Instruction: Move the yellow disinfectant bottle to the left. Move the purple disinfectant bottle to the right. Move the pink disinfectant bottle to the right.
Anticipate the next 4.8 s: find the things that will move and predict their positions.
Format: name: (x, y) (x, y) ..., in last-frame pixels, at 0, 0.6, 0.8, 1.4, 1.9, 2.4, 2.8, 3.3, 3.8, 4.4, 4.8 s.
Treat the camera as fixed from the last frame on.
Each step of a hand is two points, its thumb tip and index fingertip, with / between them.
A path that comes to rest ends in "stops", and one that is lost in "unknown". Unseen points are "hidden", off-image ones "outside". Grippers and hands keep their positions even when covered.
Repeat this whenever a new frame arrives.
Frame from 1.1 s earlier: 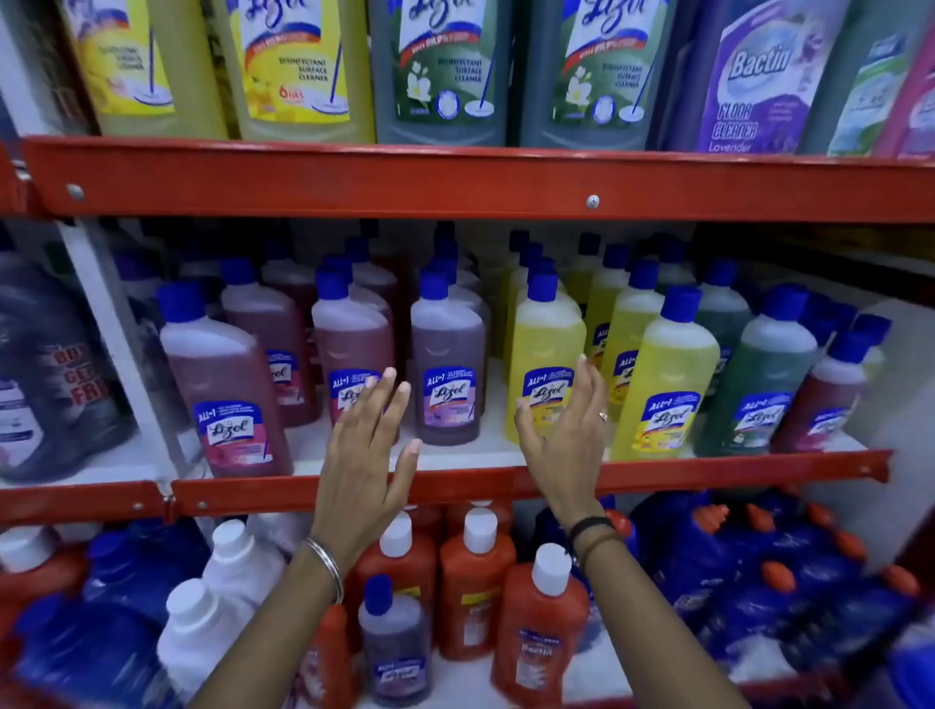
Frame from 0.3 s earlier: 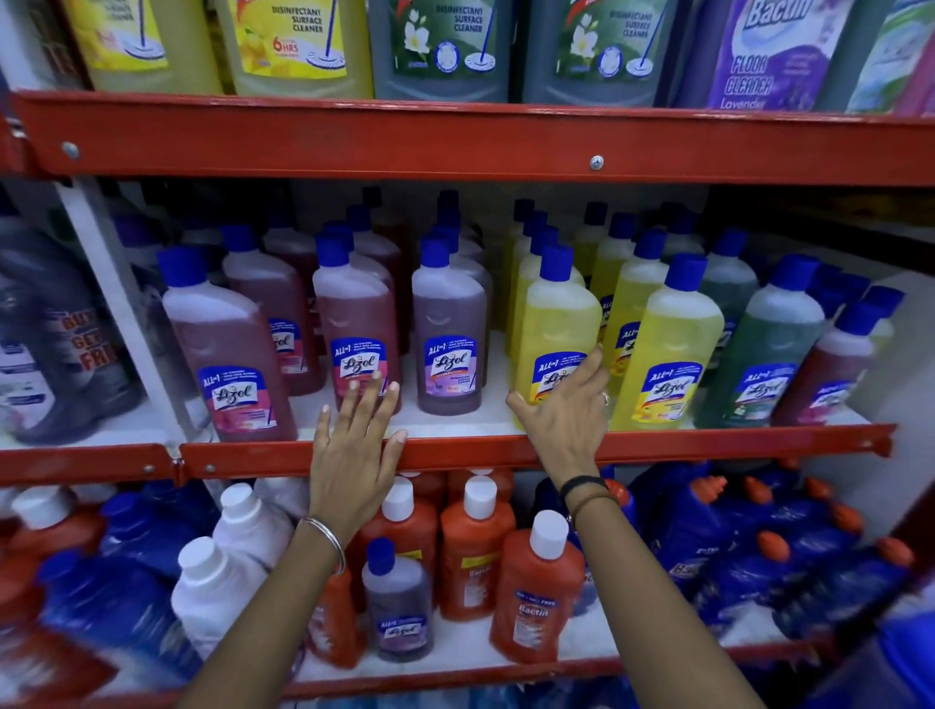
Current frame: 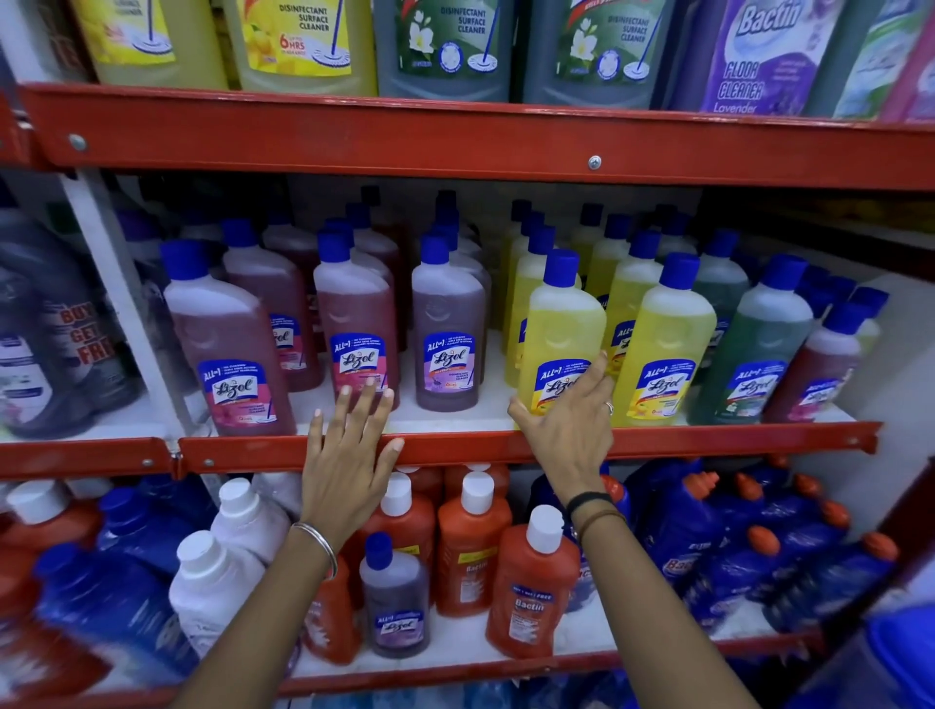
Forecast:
purple Lizol disinfectant bottle: (450, 329) (443, 322) (445, 323) (455, 344) stops
pink Lizol disinfectant bottle: (355, 326) (355, 326) (355, 326) (355, 326) (355, 324) (353, 334) (349, 343) (347, 345) stops
left hand: (395, 440)/(384, 395) (372, 457)/(360, 407) (373, 457)/(361, 406) (345, 478)/(331, 426) (307, 495)/(298, 437) (309, 498)/(292, 432) (308, 488)/(294, 429) (336, 441)/(317, 387) (358, 432)/(364, 389) (428, 441)/(416, 374) (468, 407)/(469, 374)
right hand: (511, 398)/(601, 355) (407, 369)/(497, 332) (411, 372)/(482, 344) (415, 398)/(498, 366) (315, 374)/(403, 329) (313, 392)/(402, 346) (303, 405)/(398, 360) (339, 404)/(373, 369) (459, 400)/(491, 368) (501, 393)/(488, 374) (596, 397)/(579, 372)

